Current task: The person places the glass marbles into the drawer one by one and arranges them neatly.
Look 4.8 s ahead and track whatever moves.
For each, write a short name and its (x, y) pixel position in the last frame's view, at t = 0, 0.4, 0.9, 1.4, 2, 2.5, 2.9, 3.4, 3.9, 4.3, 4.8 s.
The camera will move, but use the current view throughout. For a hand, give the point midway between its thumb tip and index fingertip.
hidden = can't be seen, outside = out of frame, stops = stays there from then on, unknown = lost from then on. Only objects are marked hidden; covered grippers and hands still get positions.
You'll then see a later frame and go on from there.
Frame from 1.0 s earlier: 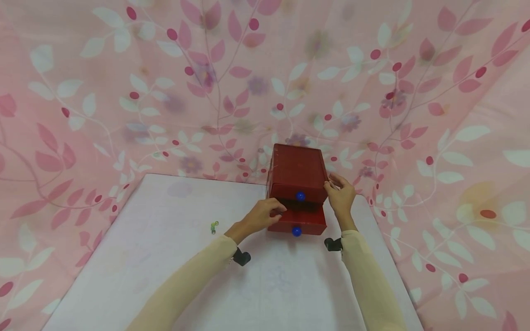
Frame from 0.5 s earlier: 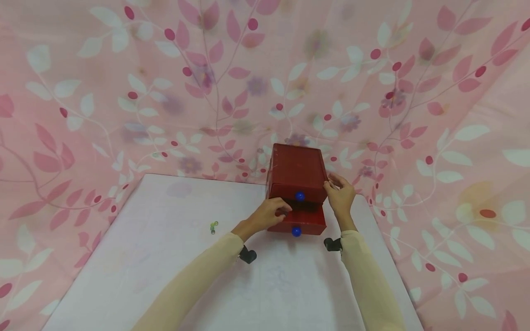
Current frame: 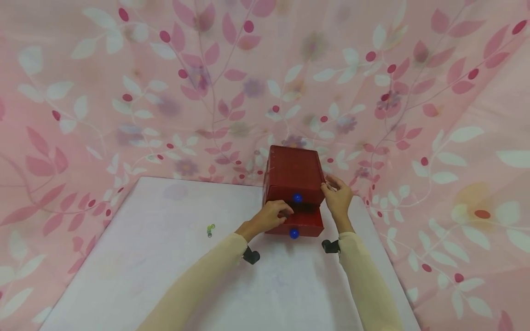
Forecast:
left hand: (288, 217) (289, 217) (289, 218) (289, 219) (290, 217) (284, 214) (264, 211) (230, 212) (214, 222) stops

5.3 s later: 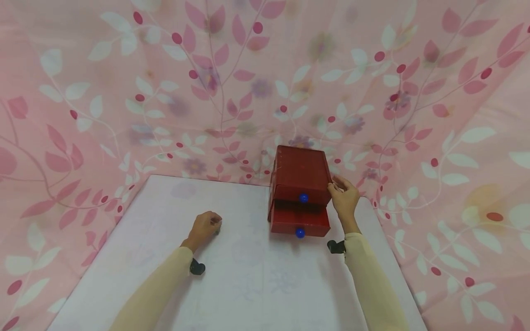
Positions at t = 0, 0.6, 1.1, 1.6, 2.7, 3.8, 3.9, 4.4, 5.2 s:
yellow-green glass marble: hidden hidden hidden hidden (230, 213) (252, 206) (255, 206) (266, 211) (278, 214)
left hand: (218, 223) (218, 223) (218, 222) (219, 222) (231, 211) (254, 205) (256, 205) (267, 210) (280, 214)

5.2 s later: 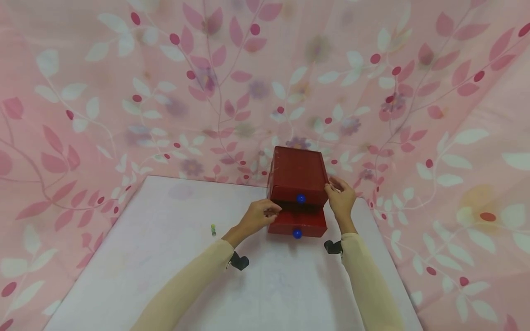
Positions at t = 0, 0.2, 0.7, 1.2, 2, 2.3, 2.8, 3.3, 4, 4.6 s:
left hand: (277, 214) (278, 216) (281, 218) (283, 221) (287, 222) (287, 221) (284, 215) (250, 213) (219, 220) (213, 226)

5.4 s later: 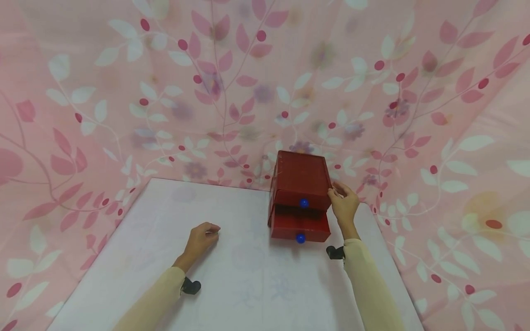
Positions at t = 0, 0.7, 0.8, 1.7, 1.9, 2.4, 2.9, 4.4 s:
green glass marble: hidden (216, 235) (216, 235) (216, 236) (216, 236) (217, 230) (226, 223) (252, 211)
left hand: (215, 234) (215, 237) (215, 237) (215, 238) (215, 238) (216, 232) (225, 224) (252, 212)

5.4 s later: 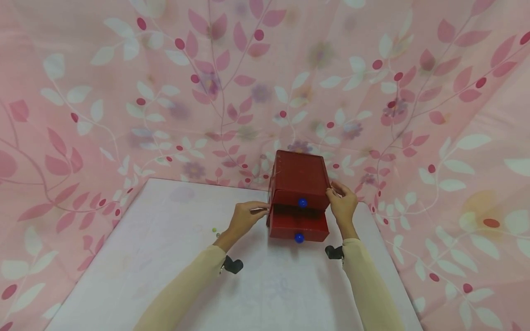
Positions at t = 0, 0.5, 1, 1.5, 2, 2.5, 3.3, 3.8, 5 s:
green glass marble: (266, 211) (278, 216) (282, 217) hidden hidden hidden hidden hidden hidden
left hand: (267, 210) (279, 215) (282, 218) (285, 219) (287, 221) (288, 221) (284, 216) (269, 213) (219, 220)

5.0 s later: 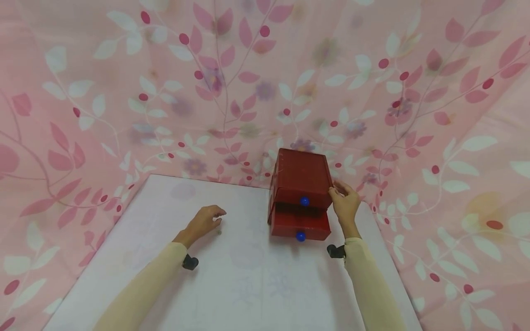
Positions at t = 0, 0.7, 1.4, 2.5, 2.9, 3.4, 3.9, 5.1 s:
yellow-green glass marble: (216, 227) (216, 227) (215, 227) (215, 226) (217, 224) (222, 222) (231, 216) (253, 215)
left hand: (220, 218) (211, 225) (211, 228) (213, 228) (215, 225) (220, 221) (229, 216) (252, 215)

